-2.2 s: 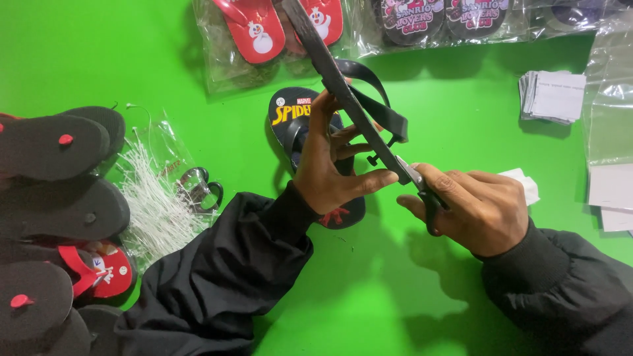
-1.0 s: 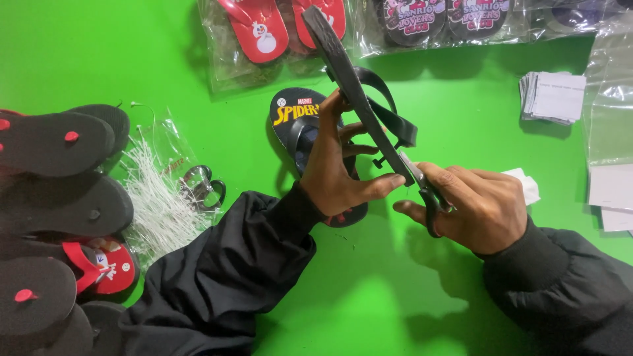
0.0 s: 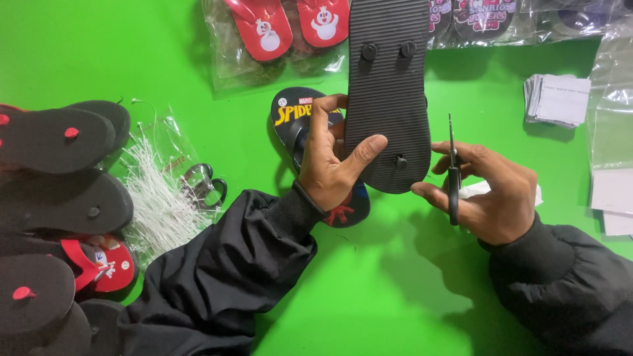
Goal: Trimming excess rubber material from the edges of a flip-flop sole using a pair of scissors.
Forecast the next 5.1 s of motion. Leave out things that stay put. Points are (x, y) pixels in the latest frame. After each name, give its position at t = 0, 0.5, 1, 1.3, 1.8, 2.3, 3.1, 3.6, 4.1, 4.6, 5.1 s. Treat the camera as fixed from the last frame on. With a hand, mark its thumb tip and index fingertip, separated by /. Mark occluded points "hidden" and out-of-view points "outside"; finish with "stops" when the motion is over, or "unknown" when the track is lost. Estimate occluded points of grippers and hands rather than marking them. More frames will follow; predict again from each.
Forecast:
black Spider-Man flip-flop: (388, 89) (405, 91) (430, 114) (448, 142) (483, 128) (421, 169) (339, 128) (325, 97) (325, 92) (327, 88) (330, 93)
black-handled scissors: (454, 173) (470, 173) (516, 164) (558, 141) (613, 163) (559, 137) (464, 167) (420, 204) stops
left hand: (380, 138)/(354, 109) (368, 128)/(363, 98) (379, 140)/(370, 120) (397, 165)/(390, 141) (358, 188)/(348, 66) (408, 235)/(377, 92) (393, 193)/(394, 125) (372, 169)/(362, 98) (373, 162)/(355, 101) (371, 157)/(357, 100) (375, 161)/(360, 104)
right hand: (416, 191)/(438, 146) (425, 187)/(451, 145) (462, 161)/(505, 128) (500, 145)/(547, 107) (599, 108)/(615, 97) (521, 133)/(529, 122) (430, 192)/(429, 146) (393, 219)/(412, 183) (396, 210)/(412, 176) (400, 209)/(417, 179) (394, 208)/(413, 174)

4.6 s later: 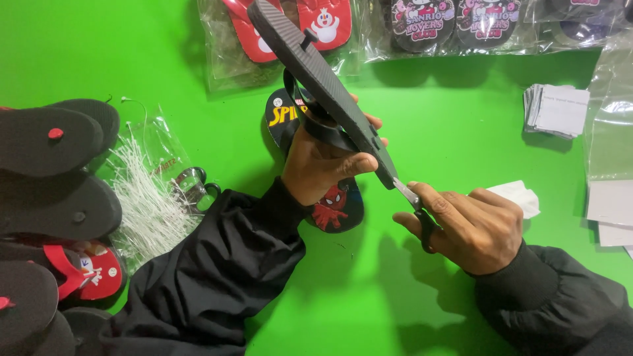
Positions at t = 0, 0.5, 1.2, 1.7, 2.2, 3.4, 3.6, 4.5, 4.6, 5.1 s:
black Spider-Man flip-flop: (326, 94) (329, 99) (329, 98) (331, 102) (333, 104) (344, 94) (345, 94) (342, 104) stops
black-handled scissors: (419, 210) (419, 210) (429, 203) (422, 209) (421, 210) (426, 196) (425, 199) stops
left hand: (370, 166)/(357, 107) (375, 171)/(361, 111) (376, 164)/(356, 111) (380, 174)/(361, 112) (381, 182)/(363, 117) (375, 143)/(354, 93) (375, 143)/(353, 90) (375, 150)/(338, 103) (376, 151)/(333, 100) (378, 152)/(328, 102)
right hand: (398, 218)/(416, 188) (392, 218)/(413, 183) (404, 207)/(422, 172) (396, 231)/(414, 180) (398, 224)/(413, 186) (396, 221)/(419, 168) (398, 210)/(421, 171) (398, 217)/(425, 174) (397, 220)/(425, 176) (400, 215)/(423, 178)

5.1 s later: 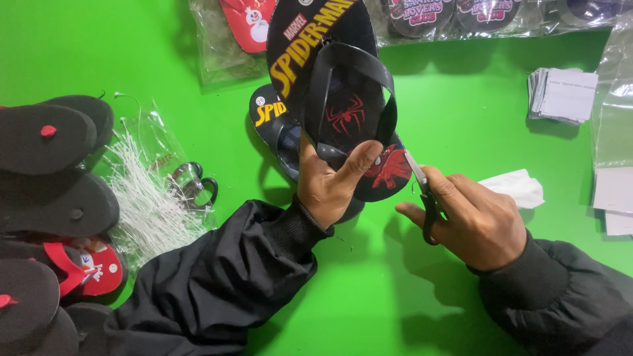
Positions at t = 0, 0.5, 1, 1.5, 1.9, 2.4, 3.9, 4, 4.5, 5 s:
black Spider-Man flip-flop: (338, 97) (345, 98) (347, 99) (354, 99) (359, 103) (363, 103) (376, 109) (367, 120) (366, 118) (349, 112)
black-handled scissors: (427, 195) (428, 193) (429, 196) (429, 195) (430, 194) (431, 194) (463, 187) (459, 192) (451, 189) (429, 192)
left hand: (376, 143)/(324, 93) (382, 146)/(337, 92) (382, 148)/(341, 94) (386, 152)/(344, 95) (389, 154)/(358, 101) (390, 157)/(362, 108) (409, 178)/(389, 131) (404, 185)/(343, 105) (381, 144)/(336, 101) (363, 129)/(316, 87)
right hand: (401, 208)/(424, 169) (404, 209)/(426, 169) (400, 215)/(424, 168) (401, 212)/(426, 171) (404, 208)/(426, 171) (406, 207)/(428, 170) (419, 201)/(438, 171) (418, 196)/(438, 179) (411, 204)/(431, 172) (406, 211)/(423, 167)

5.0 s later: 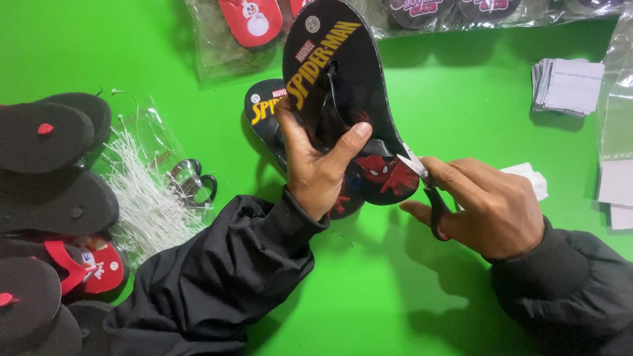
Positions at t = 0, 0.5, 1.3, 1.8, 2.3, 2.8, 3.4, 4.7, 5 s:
black Spider-Man flip-flop: (348, 107) (349, 108) (352, 109) (353, 110) (356, 111) (357, 111) (352, 107) (406, 173) (436, 125)
black-handled scissors: (430, 188) (431, 191) (427, 188) (428, 186) (427, 185) (428, 184) (426, 187) (456, 190) (504, 180)
left hand: (362, 124)/(313, 81) (363, 125)/(315, 80) (365, 126)/(312, 83) (368, 129)/(313, 86) (371, 131)/(314, 87) (373, 136)/(303, 95) (367, 128)/(318, 84) (396, 159)/(391, 110) (341, 126)/(396, 103)
right hand: (407, 207)/(424, 162) (407, 211)/(424, 165) (413, 200)/(428, 169) (418, 197)/(428, 167) (417, 194)/(428, 165) (419, 192)/(429, 166) (410, 197)/(423, 163) (433, 175)/(448, 154) (462, 175)/(495, 143)

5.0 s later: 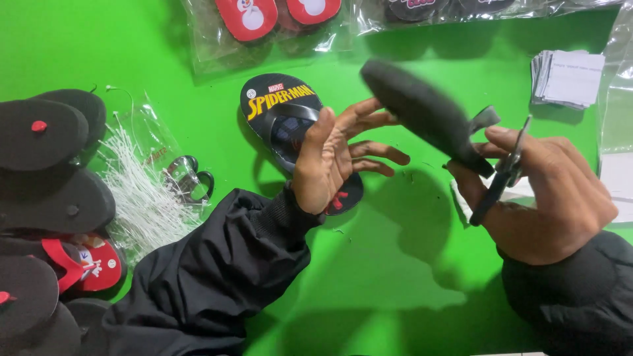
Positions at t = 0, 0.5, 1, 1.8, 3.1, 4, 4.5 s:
black Spider-Man flip-flop: (433, 119) (387, 153) (390, 157) (386, 154) (384, 120) (356, 111) (337, 97)
black-handled scissors: (502, 174) (449, 208) (459, 212) (442, 210) (479, 155) (466, 153) (434, 197)
left hand: (336, 121)/(392, 97) (411, 185)/(376, 116) (396, 177)/(366, 130) (402, 178)/(381, 133) (375, 202)/(389, 125) (366, 178)/(377, 93) (371, 156)/(345, 89)
right hand: (460, 170)/(493, 137) (412, 233)/(433, 178) (439, 242)/(452, 188) (416, 229)/(439, 194) (452, 180)/(441, 152) (428, 181)/(434, 125) (408, 207)/(433, 156)

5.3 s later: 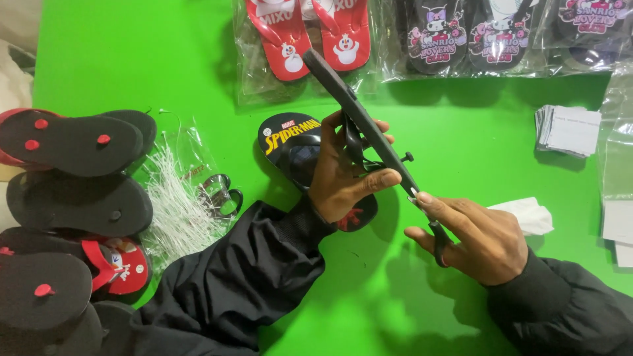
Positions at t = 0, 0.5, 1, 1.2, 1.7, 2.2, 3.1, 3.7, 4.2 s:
right hand: (409, 237)/(425, 198) (412, 232)/(433, 196) (417, 224)/(432, 197) (416, 223)/(432, 197) (413, 228)/(430, 198) (413, 229)/(432, 198) (412, 230)/(429, 197) (417, 227)/(429, 198) (417, 227)/(428, 199)

